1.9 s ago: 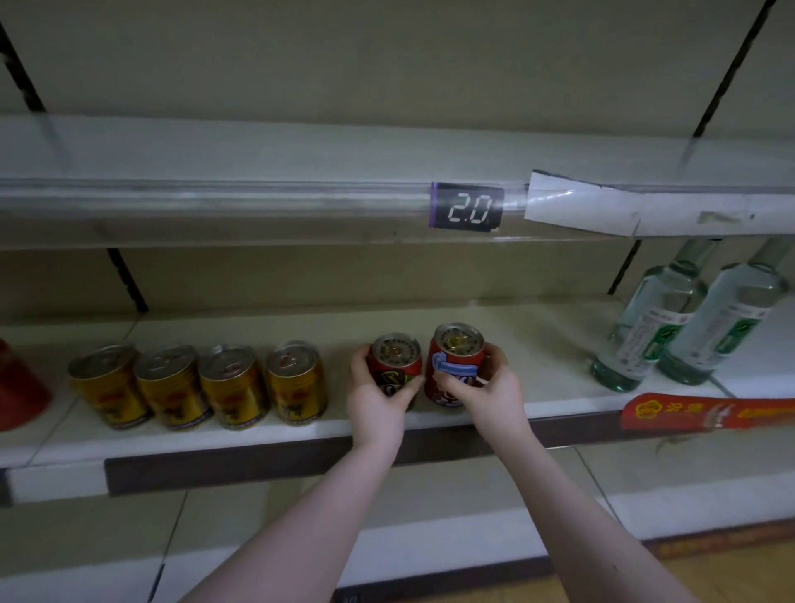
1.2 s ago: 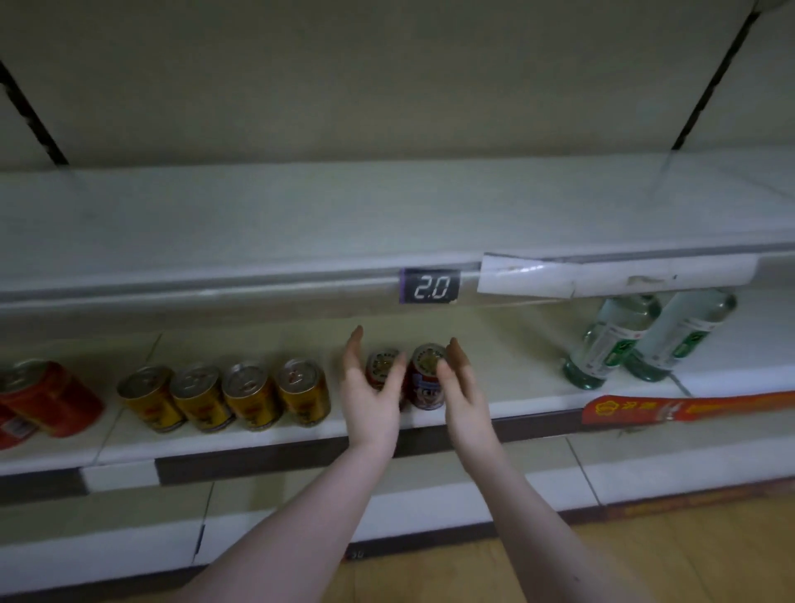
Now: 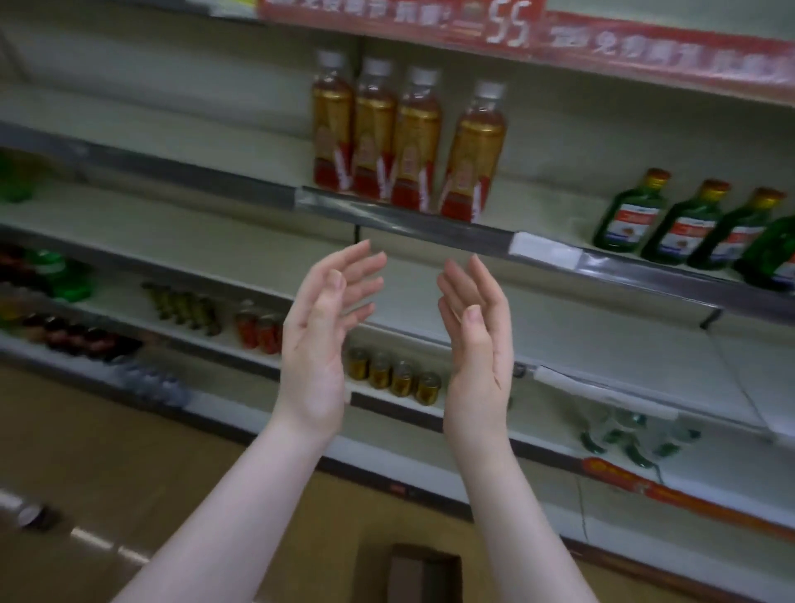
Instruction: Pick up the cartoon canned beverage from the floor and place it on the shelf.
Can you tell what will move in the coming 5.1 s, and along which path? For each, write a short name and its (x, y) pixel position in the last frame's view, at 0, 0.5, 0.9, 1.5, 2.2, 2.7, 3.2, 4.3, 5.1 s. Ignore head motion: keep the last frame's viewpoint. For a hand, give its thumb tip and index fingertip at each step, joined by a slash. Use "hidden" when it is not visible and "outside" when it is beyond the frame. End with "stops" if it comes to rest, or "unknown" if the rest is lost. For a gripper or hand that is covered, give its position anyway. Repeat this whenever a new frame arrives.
red milk can with blue-hat cartoon: (37, 516) (37, 516) (37, 516) (37, 516) (37, 516) (37, 516) (37, 516) (18, 455) outside
left hand: (335, 272)/(373, 243) outside outside outside outside outside outside outside outside
right hand: (466, 305)/(463, 256) (51, 306)/(44, 247) outside outside outside outside (16, 521)/(28, 501) outside/(21, 444) outside

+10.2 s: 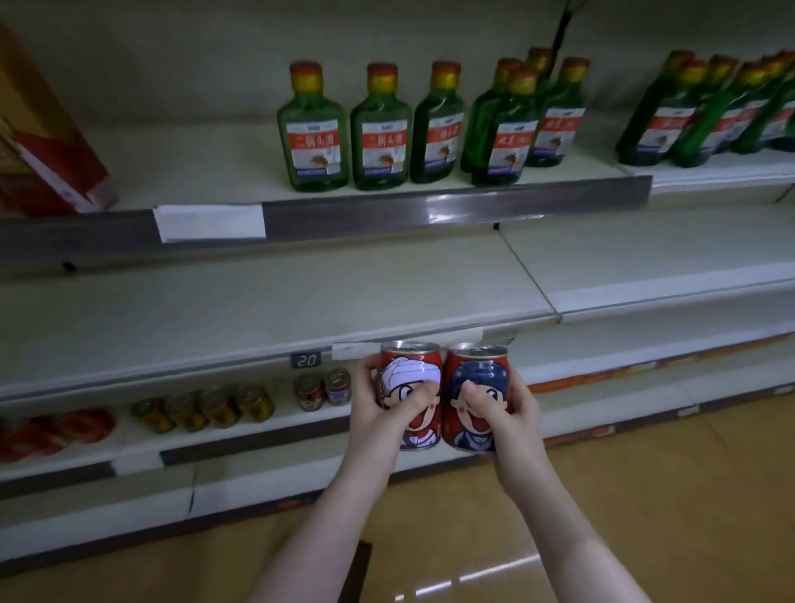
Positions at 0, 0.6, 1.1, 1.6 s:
red milk can with white-turban cartoon: (410, 395) (391, 398) (379, 373) (369, 380)
red milk can with blue-hat cartoon: (476, 397) (426, 391) (407, 374) (397, 377)
left hand: (445, 389)/(405, 356) (406, 399)/(387, 380) (389, 378)/(370, 359) (380, 385)/(362, 359)
right hand: (461, 392)/(464, 362) (418, 396)/(426, 373) (400, 382)/(410, 359) (392, 387)/(400, 365)

